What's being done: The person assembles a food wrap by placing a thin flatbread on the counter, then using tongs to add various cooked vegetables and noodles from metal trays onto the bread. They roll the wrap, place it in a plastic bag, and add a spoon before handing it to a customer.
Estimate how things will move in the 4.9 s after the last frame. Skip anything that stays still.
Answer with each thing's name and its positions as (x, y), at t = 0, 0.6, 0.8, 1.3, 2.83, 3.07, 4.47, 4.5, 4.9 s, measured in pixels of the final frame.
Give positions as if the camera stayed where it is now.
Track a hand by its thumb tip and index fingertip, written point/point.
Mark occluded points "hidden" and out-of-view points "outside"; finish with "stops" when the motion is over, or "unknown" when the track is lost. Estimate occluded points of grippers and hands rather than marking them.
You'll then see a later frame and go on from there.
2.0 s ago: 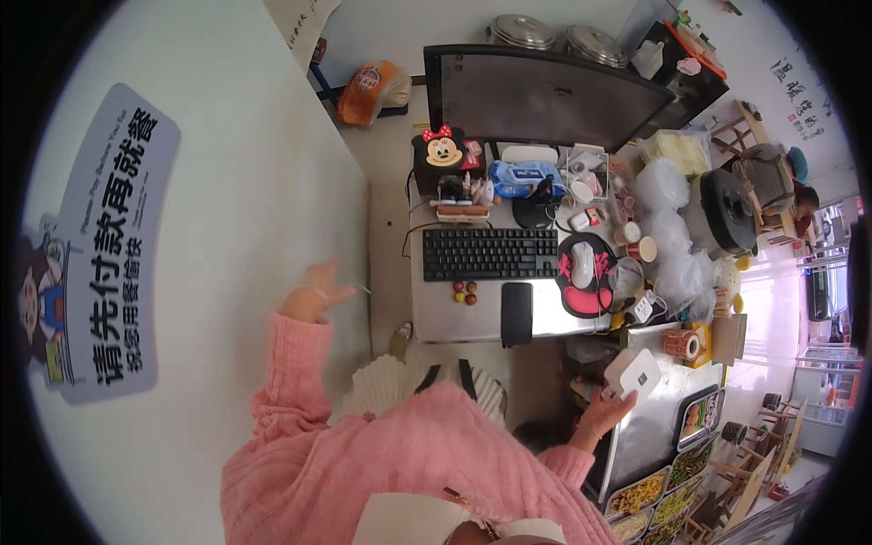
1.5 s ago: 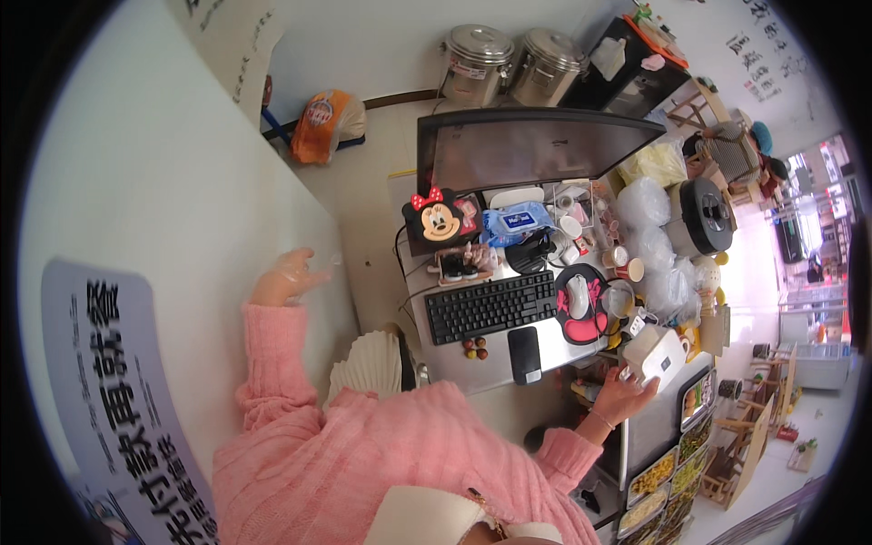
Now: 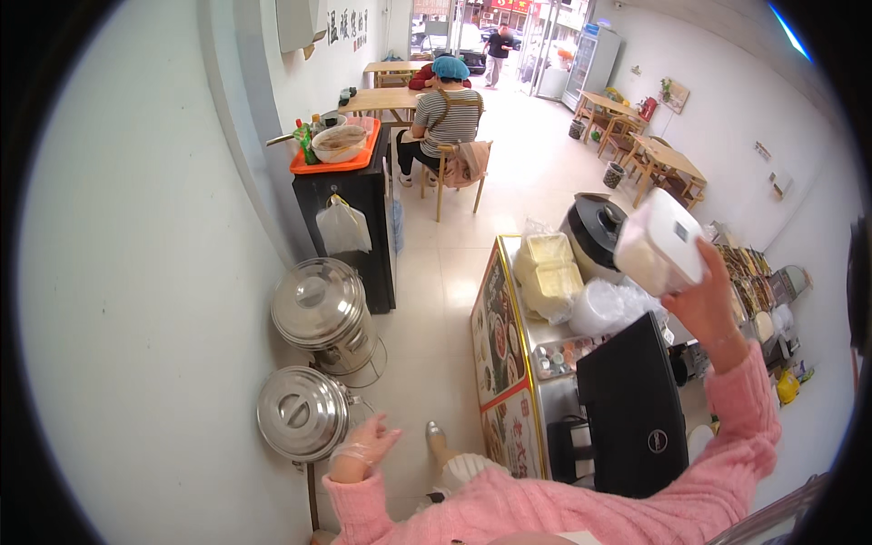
white lidded plastic container: (659, 243) (400, 107) (375, 113) (355, 126) hidden hidden hidden hidden hidden
left hand: (398, 431)/(381, 418) (270, 333)/(253, 347) (272, 298)/(255, 311) (278, 232)/(260, 238) (686, 477)/(703, 484) (693, 474)/(710, 478) (758, 418)/(760, 412) (763, 405)/(765, 399) (759, 382)/(757, 373)
right hand: (701, 237)/(675, 235) (411, 97)/(411, 113) (383, 102)/(385, 116) (368, 109)/(376, 121) outside outside (759, 422)/(757, 415) (759, 422)/(757, 415) (785, 399)/(783, 399)

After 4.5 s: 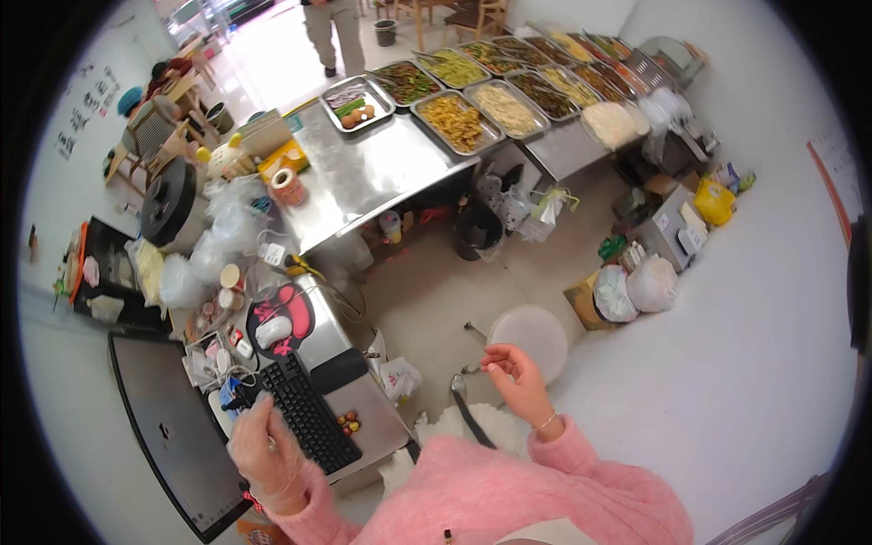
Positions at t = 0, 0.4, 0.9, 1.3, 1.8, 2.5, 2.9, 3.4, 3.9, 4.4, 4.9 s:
clear plastic bag of flatbreads: (609, 124) (609, 124) (609, 124) (609, 124) (608, 124) (616, 115) (624, 101) (618, 113) (607, 124) (606, 117) (601, 123)
left hand: (273, 415)/(269, 404) (464, 277)/(458, 255) (528, 141)/(520, 128) (594, 151)/(582, 152) (611, 153)/(597, 153) (589, 106)/(589, 101) (622, 134)/(612, 132) (614, 143)/(610, 141) (607, 145)/(604, 144) (602, 112)/(602, 109) (610, 121)/(600, 124)
right hand: (491, 367)/(486, 351) (645, 268)/(642, 265) (643, 220)/(643, 218) (638, 159)/(635, 160) (619, 143)/(618, 148) (649, 101)/(652, 99) (651, 82)/(639, 87) (640, 100)/(631, 92) (621, 143)/(616, 137) (624, 118)/(622, 115) (618, 100)/(615, 102)

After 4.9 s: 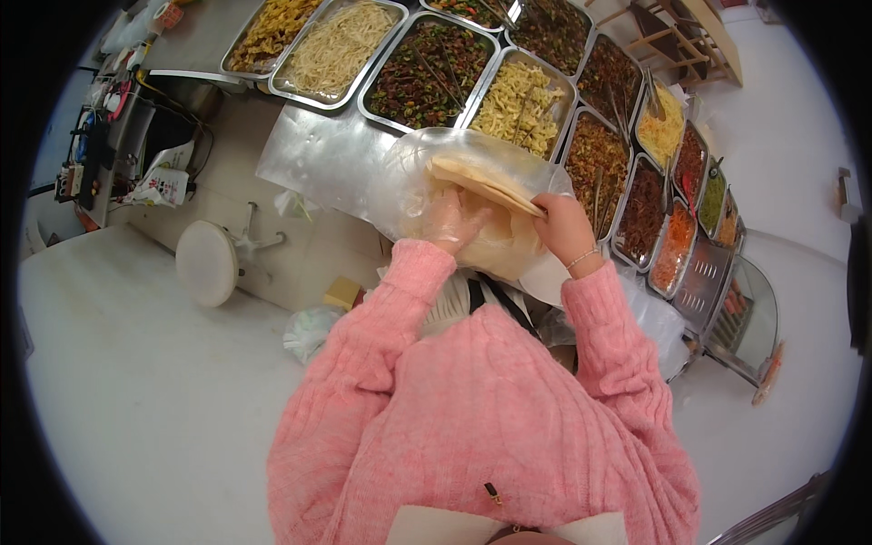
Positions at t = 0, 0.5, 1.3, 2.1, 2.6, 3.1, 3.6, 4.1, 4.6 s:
clear plastic bag of flatbreads: (477, 202) (461, 207) (478, 206) (426, 203) (484, 218) (470, 219) (464, 195) stops
thin flatbread: hidden (478, 241) (504, 232) hidden hidden (119, 215) (105, 192) (179, 75) (222, 24)
left hand: (480, 215)/(465, 198) (490, 232)/(491, 222) (507, 204)/(505, 192) unknown
right hand: (538, 214)/(535, 210) (513, 241)/(511, 246) (545, 211)/(546, 216) (580, 227)/(555, 225) (598, 304)/(601, 262) (488, 317)/(522, 307) (428, 338)/(437, 336) (468, 99)/(470, 92) (464, 108)/(472, 87)

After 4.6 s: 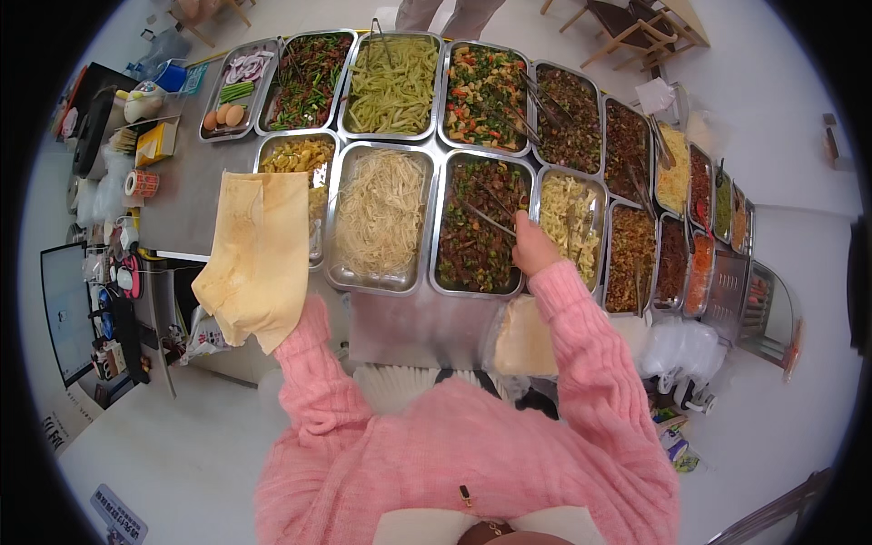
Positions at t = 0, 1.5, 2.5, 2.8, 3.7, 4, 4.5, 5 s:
thin flatbread: (256, 259) (440, 187) (371, 155) (388, 148) (419, 150) (413, 151) (405, 153) (395, 152)
metal serving tongs: (495, 214) (454, 188) (518, 206) (516, 206) (456, 160) (426, 145) (417, 138) (420, 121)
left hand: (239, 243)/(251, 212) (411, 161)/(435, 147) (320, 118)/(368, 107) (343, 110)/(395, 101) (366, 114)/(415, 108) (358, 115)/(410, 105) (424, 152)/(398, 112) (421, 149)/(396, 115)
right hand: (518, 245)/(517, 220) (471, 236)/(485, 211) (522, 228)/(532, 220) (524, 235)/(528, 226) (476, 208)/(482, 187) (454, 199)/(460, 175) (454, 183)/(457, 153) (456, 170)/(455, 140)

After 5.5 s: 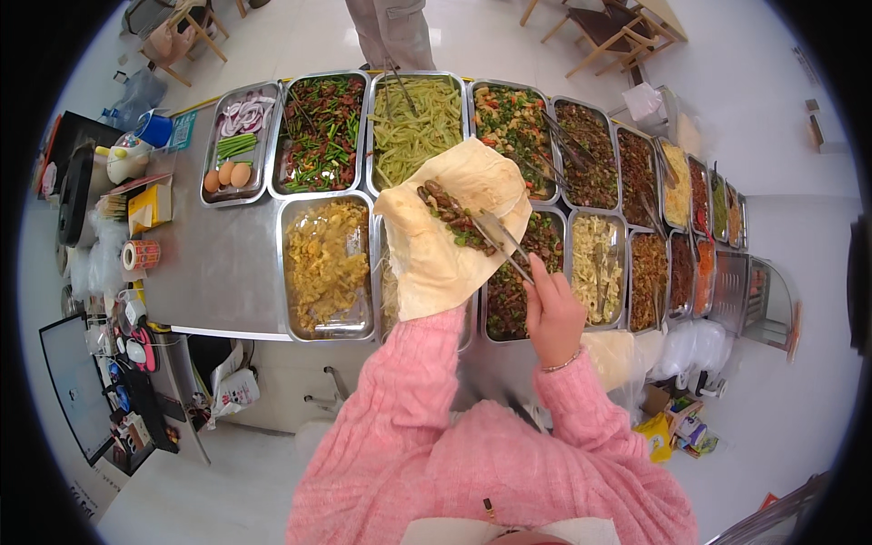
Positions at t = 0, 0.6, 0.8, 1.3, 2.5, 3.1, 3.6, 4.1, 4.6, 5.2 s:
thin flatbread: (452, 225) (429, 236) (422, 243) (485, 249) (438, 238) (489, 247) (491, 245) (492, 252) (457, 273) (281, 319)
metal serving tongs: (505, 247) (571, 274) (556, 267) (518, 280) (559, 320) (545, 311) (565, 306) (536, 287) (548, 280) (476, 177)
left hand: (478, 218)/(459, 185) (424, 214)/(420, 184) (418, 216)/(418, 186) (474, 215)/(477, 190) (419, 215)/(435, 190) (485, 209)/(500, 190) (497, 210)/(515, 193) (487, 221)/(511, 206) (441, 235)/(481, 214) (256, 298)/(291, 245)
right hand: (532, 286)/(534, 257) (574, 297)/(581, 283) (561, 286)/(566, 279) (541, 316)/(543, 299) (570, 342)/(573, 331) (561, 353)/(569, 328) (579, 341)/(584, 321) (553, 327)/(558, 307) (564, 328)/(568, 306) (488, 158)/(486, 154)

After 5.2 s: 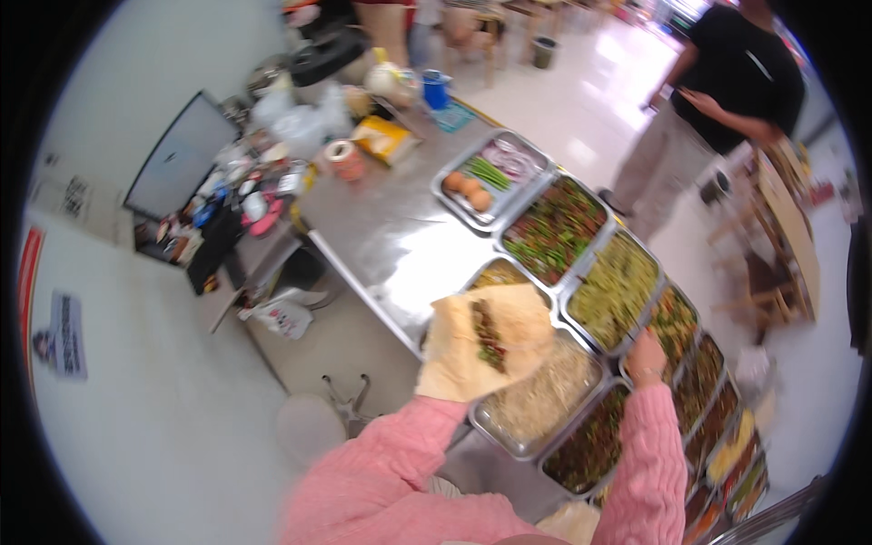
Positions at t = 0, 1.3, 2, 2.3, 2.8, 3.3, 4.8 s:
thin flatbread: (486, 339) (581, 326) (587, 290) (555, 279) (569, 293) (557, 280) (549, 305)
metal serving tongs: (621, 349) (608, 354) (640, 333) (629, 327) (590, 319) (638, 320) (559, 329)
left hand: (501, 314)/(529, 300) (622, 333)/(610, 294) (628, 279)/(618, 256) (561, 242)/(571, 236) (561, 256)/(576, 253) (544, 229)/(565, 225) (537, 270)/(572, 276)
right hand: (639, 342)/(639, 338) (619, 384)/(624, 372) (655, 368)/(658, 358) (638, 340)/(645, 339) (606, 350)/(611, 339) (647, 344)/(651, 337) (573, 366)/(582, 353)

